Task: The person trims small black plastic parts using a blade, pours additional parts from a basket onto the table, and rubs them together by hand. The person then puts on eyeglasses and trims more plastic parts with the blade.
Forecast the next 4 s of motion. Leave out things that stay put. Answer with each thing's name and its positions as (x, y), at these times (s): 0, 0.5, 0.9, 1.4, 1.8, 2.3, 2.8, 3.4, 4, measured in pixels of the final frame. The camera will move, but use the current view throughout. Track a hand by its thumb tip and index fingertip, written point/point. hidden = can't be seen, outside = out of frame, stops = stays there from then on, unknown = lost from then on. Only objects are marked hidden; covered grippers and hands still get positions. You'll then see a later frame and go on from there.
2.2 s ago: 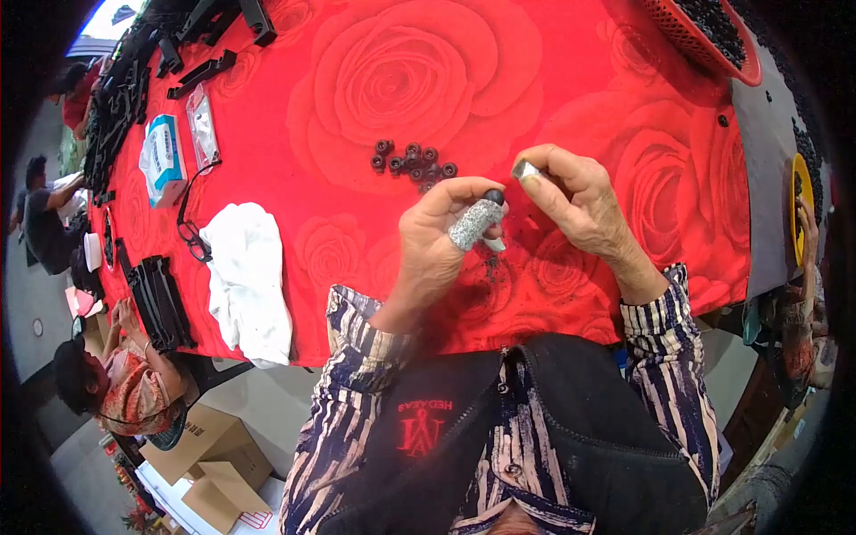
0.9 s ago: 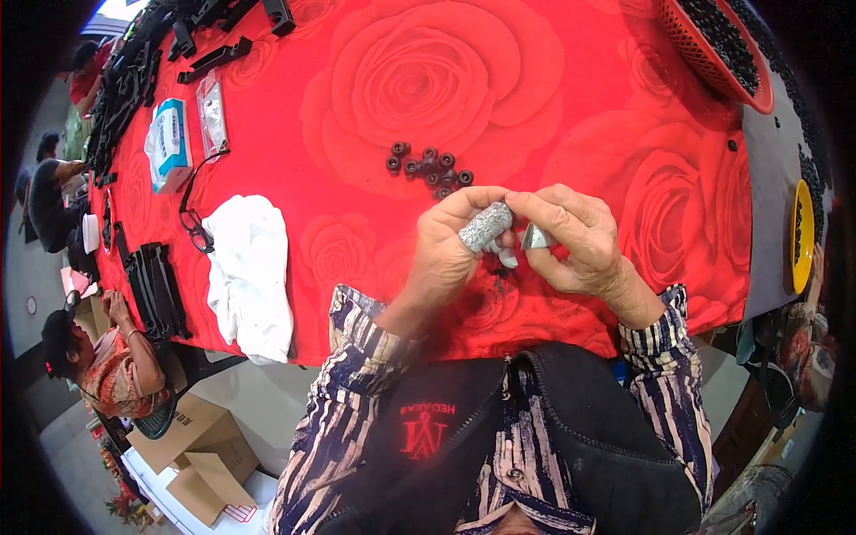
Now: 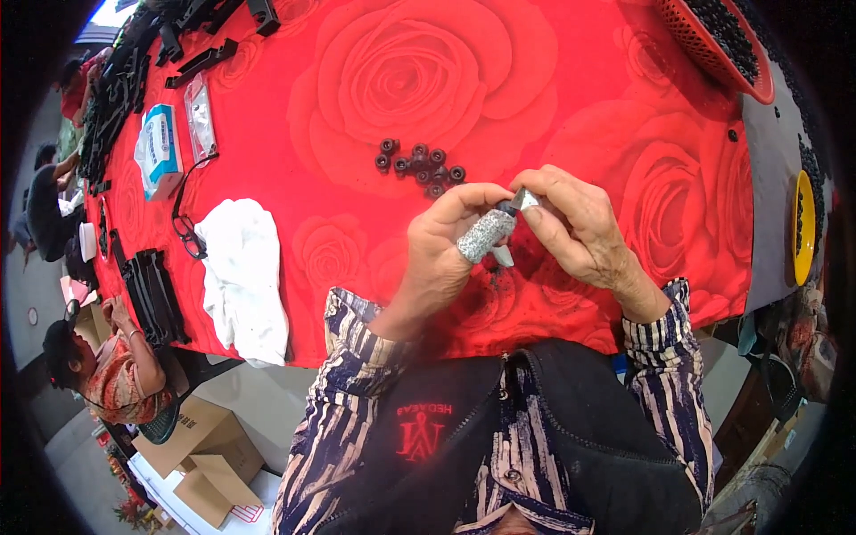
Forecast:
silver trimming blade: (528, 201) (528, 201) (533, 191) (543, 213) (538, 242) (536, 254) (551, 261) (534, 211) (527, 217)
small round black plastic part: (507, 207) (506, 209) (503, 204) (510, 217) (518, 236) (511, 226) (507, 223) (508, 226) (504, 220)
left hand: (504, 226)/(507, 192) (500, 225)/(505, 195) (499, 217)/(506, 196) (511, 231)/(503, 202) (499, 227)/(512, 222) (495, 231)/(504, 211) stops
right hand: (532, 211)/(521, 186) (531, 212)/(521, 190) (532, 208)/(527, 184) (517, 230)/(521, 204) (535, 244)/(519, 216) (523, 240)/(508, 215) (524, 249)/(530, 220) (536, 224)/(524, 198) (531, 233)/(520, 207)

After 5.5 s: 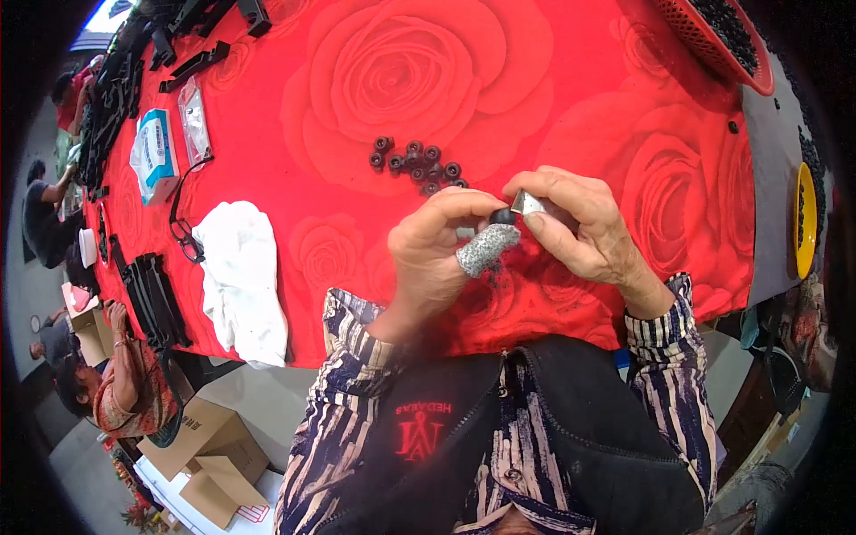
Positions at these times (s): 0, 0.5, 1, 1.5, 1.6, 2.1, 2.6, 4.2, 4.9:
silver trimming blade: (530, 205) (528, 205) (525, 206) (524, 205) (523, 205) (540, 222) (530, 242) (528, 201) (528, 198)
left hand: (507, 238)/(494, 204) (506, 238)/(499, 203) (505, 234)/(499, 200) (502, 231)/(498, 200) (501, 229)/(497, 200) (497, 223)/(497, 198) (488, 212)/(491, 187) (499, 226)/(500, 195) (499, 224)/(501, 196)
right hand: (535, 217)/(514, 187) (533, 217)/(514, 190) (530, 222)/(518, 199) (530, 219)/(519, 196) (529, 218)/(518, 196) (534, 226)/(518, 193) (526, 241)/(512, 201) (527, 216)/(520, 189) (527, 211)/(521, 187)

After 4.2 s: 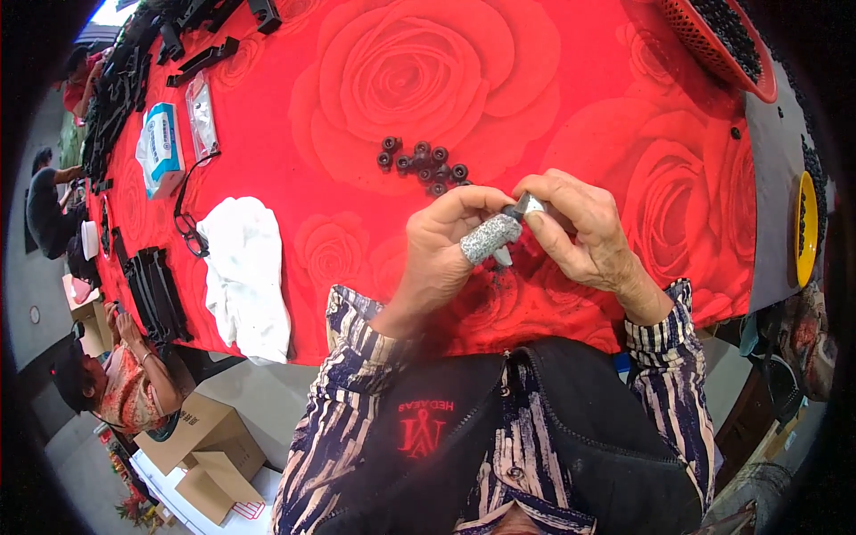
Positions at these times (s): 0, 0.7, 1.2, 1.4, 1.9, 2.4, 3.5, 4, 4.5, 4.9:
silver trimming blade: (532, 205) (533, 202) (530, 205) (528, 214) (537, 237) (550, 204) (548, 169) (551, 157) (552, 151) (554, 143)
bunch of small black plastic parts: (424, 163) (424, 163) (424, 163) (424, 163) (424, 163) (424, 163) (443, 158) hidden hidden hidden
left hand: (504, 228)/(505, 198) (504, 226)/(506, 199) (504, 227)/(507, 200) (505, 226)/(506, 203) (494, 209)/(505, 196) (471, 198)/(452, 183) (466, 162)/(462, 133) (460, 142)/(457, 123) (422, 166)/(414, 155) (399, 203)/(388, 194)
right hand: (531, 219)/(525, 192) (532, 214)/(526, 190) (532, 216)/(525, 193) (531, 226)/(521, 202) (528, 235)/(520, 200) (535, 205)/(529, 181) (540, 174)/(541, 156) (541, 159)/(543, 141) (540, 153)/(542, 138) (541, 146)/(541, 134)

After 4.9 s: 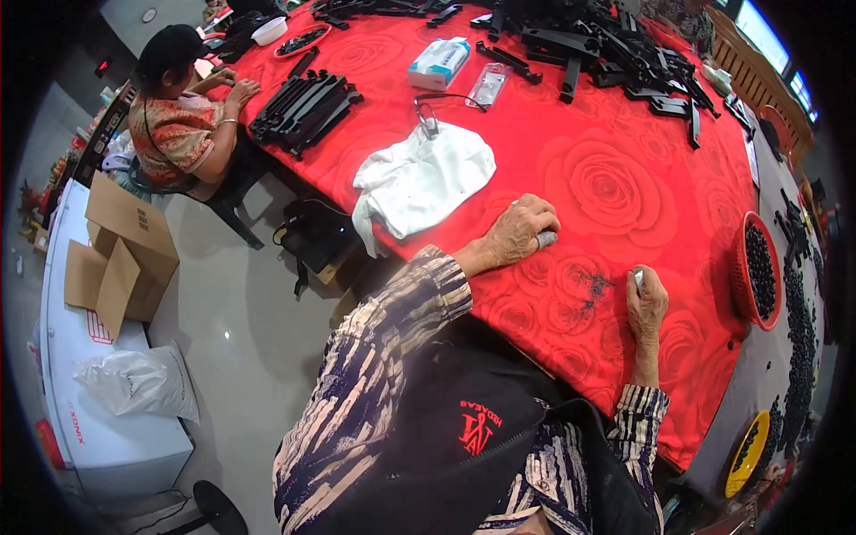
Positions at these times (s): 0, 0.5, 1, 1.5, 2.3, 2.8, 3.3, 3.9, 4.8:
silver trimming blade: (639, 278) (650, 280) (649, 277) (648, 277) (644, 278) (640, 280) (651, 280) (688, 312) (684, 326)
left hand: (553, 240)/(552, 230) (533, 252)/(532, 240) (495, 255)/(497, 242) (456, 271)/(464, 258) (400, 311)/(408, 298) (437, 303)/(435, 285) (488, 351)/(493, 338) (527, 369)/(536, 346) outside/(582, 499)
right hand: (632, 275)/(636, 270) (643, 277)/(647, 273) (641, 273)/(645, 269) (641, 273)/(645, 268) (638, 274)/(643, 269) (633, 279)/(639, 272) (645, 276)/(651, 268) (687, 306)/(701, 302) (689, 448)/(732, 409)

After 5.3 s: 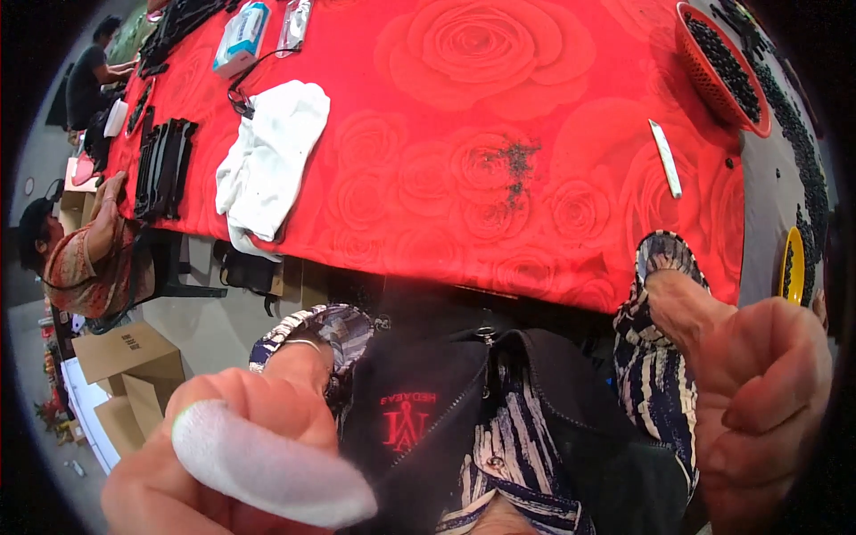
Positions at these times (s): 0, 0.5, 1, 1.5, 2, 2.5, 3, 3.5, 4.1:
left hand: outside outside outside (593, 526)/outside (559, 435)/(482, 418) (385, 220)/(417, 144) (445, 83)/(449, 81) (459, 93)/(456, 90) (477, 120)/(474, 111)

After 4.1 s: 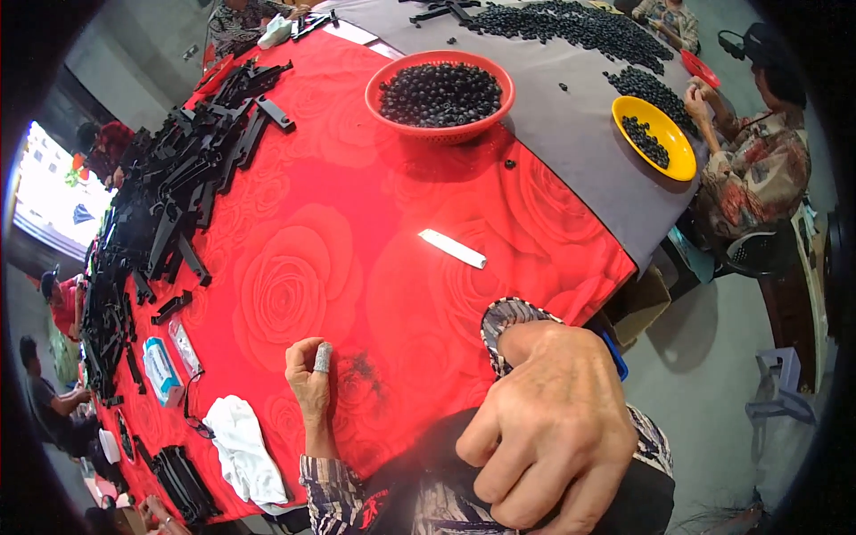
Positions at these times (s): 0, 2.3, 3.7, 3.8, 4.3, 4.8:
small round black plastic part: (510, 163) hidden (340, 342) (340, 344) (341, 347) (348, 353)
left hand: (326, 349)/(319, 344) (315, 342)/(312, 331) (321, 346)/(334, 337) (322, 348)/(334, 339) (325, 355)/(330, 341) (327, 358)/(344, 348)
right hand: outside (357, 255)/(342, 238) (343, 352)/(326, 337) (344, 354)/(326, 338) (343, 354)/(323, 336) (346, 362)/(328, 348)

